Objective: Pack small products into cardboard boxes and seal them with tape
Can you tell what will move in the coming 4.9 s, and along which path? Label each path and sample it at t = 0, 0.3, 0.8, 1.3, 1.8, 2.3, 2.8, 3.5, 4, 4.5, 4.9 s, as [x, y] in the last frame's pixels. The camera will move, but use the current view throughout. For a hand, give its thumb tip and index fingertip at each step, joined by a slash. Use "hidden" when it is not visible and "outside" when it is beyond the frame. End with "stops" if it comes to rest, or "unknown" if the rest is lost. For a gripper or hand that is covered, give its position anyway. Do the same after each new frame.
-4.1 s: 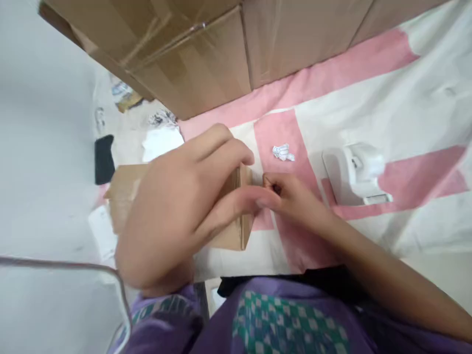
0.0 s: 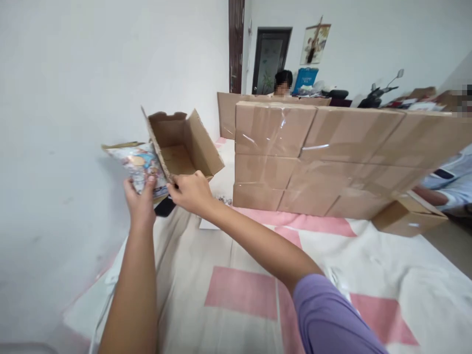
small brown cardboard box: [183, 149] [212, 213] outside outside outside outside outside [270, 282] [265, 279] stops
colorful printed snack bag: hidden [129, 221] [314, 343] outside [286, 311] [303, 332] hidden hidden hidden hidden hidden
right hand: [169, 184]/[173, 185] [222, 266]/[228, 256] outside outside outside outside [327, 352]/[353, 307] [366, 297]/[354, 307] [356, 294]/[358, 303] [361, 340]/outside unknown

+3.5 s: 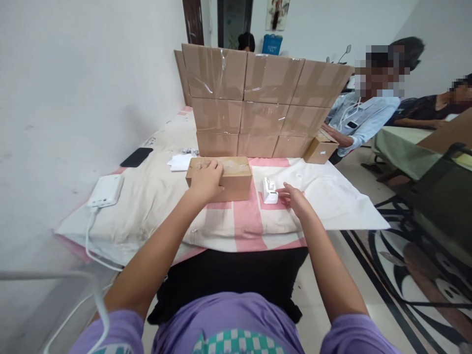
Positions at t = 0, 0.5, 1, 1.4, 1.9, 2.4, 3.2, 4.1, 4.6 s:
small brown cardboard box: [221, 179] [217, 178] [217, 178] [217, 178] [217, 178] [218, 177] [205, 180] [204, 175] [204, 175]
crumpled paper label: hidden hidden hidden hidden hidden hidden [244, 176] [252, 172] [254, 184]
left hand: [221, 188]/[222, 175] [278, 203]/[273, 172] [276, 204]/[271, 173] [274, 203]/[270, 172] [274, 200]/[274, 187] [220, 157]/[219, 163] [205, 157]/[204, 164] [229, 154]/[230, 156] [249, 186]/[248, 188]
right hand: [282, 184]/[277, 193] [275, 182]/[277, 187] [275, 202]/[281, 209] unknown

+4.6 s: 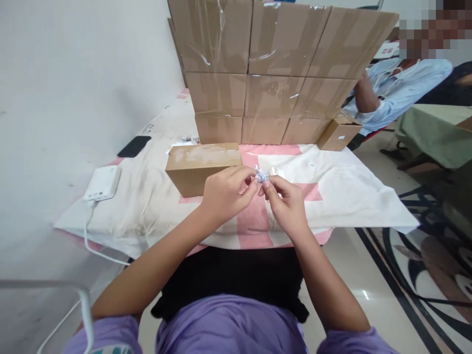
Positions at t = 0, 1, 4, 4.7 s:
crumpled paper label: [261, 177] [237, 174] hidden hidden
small brown cardboard box: hidden hidden [168, 100] [217, 167]
yellow snack box: hidden hidden [157, 112] [217, 148]
left hand: [254, 179]/[253, 181] [232, 174]/[231, 181] [157, 100]/[161, 106] [206, 146]/[209, 144]
right hand: [263, 182]/[260, 192] [244, 168]/[244, 163] [158, 109]/[173, 100] [194, 181]/[184, 181]

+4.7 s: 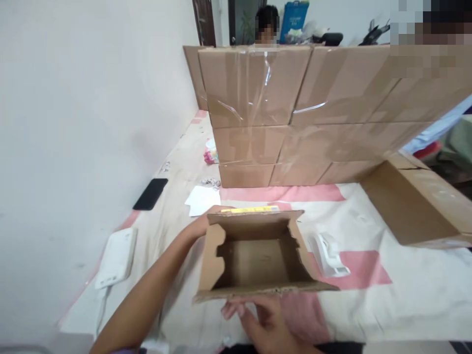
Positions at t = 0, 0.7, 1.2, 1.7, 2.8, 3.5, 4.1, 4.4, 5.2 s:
small brown cardboard box: [257, 256] [280, 281] [280, 289] [282, 259] [304, 255] [281, 259] [272, 243] [276, 248] [263, 234]
yellow snack box: [247, 209] [240, 190] [276, 232] [267, 215] [304, 246] [284, 256] [266, 227] stops
left hand: [235, 210]/[236, 201] [226, 206]/[225, 183] [241, 258]/[241, 217] [244, 239]/[250, 211] [275, 246]/[284, 231] [273, 275]/[279, 244] [246, 233]/[255, 213] [265, 280]/[269, 250] [355, 278]/[338, 236]
right hand: [236, 301]/[222, 303] [334, 327]/[306, 268] [310, 297]/[297, 258] [320, 293]/[313, 260] [384, 258]/[355, 256] [354, 252]/[343, 252] [338, 291]/[306, 252] [318, 251]/[323, 220] [338, 252]/[336, 262]

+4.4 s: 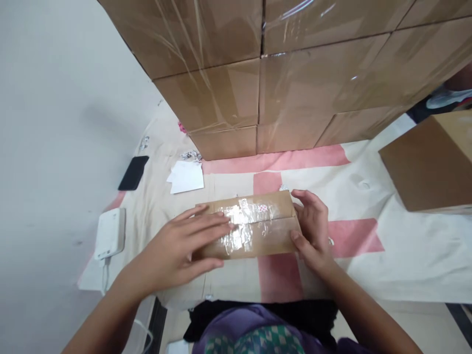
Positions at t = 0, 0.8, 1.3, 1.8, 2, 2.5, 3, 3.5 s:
small brown cardboard box: [247, 226] [235, 212] [235, 212] [235, 212] [235, 212] [224, 206] [224, 205] [228, 203]
left hand: [222, 263]/[232, 230] [340, 251]/[328, 208] [329, 241]/[329, 210] [335, 262]/[333, 254] [351, 281]/[339, 277] [221, 191]/[214, 200] [231, 211]/[221, 203] [234, 197]/[222, 189]
right hand: [292, 229]/[302, 194] [325, 225]/[322, 234] [323, 251]/[340, 278] [330, 269]/[345, 299] [333, 244]/[342, 235] [242, 197]/[239, 180] stops

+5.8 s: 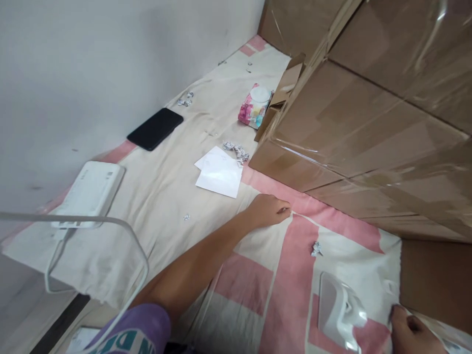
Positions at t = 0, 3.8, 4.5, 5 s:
pastel wet wipes pack: [255, 105] outside [121, 348] hidden
small brown cardboard box: [282, 93] hidden outside hidden
left hand: [288, 211]/[279, 218] outside unknown

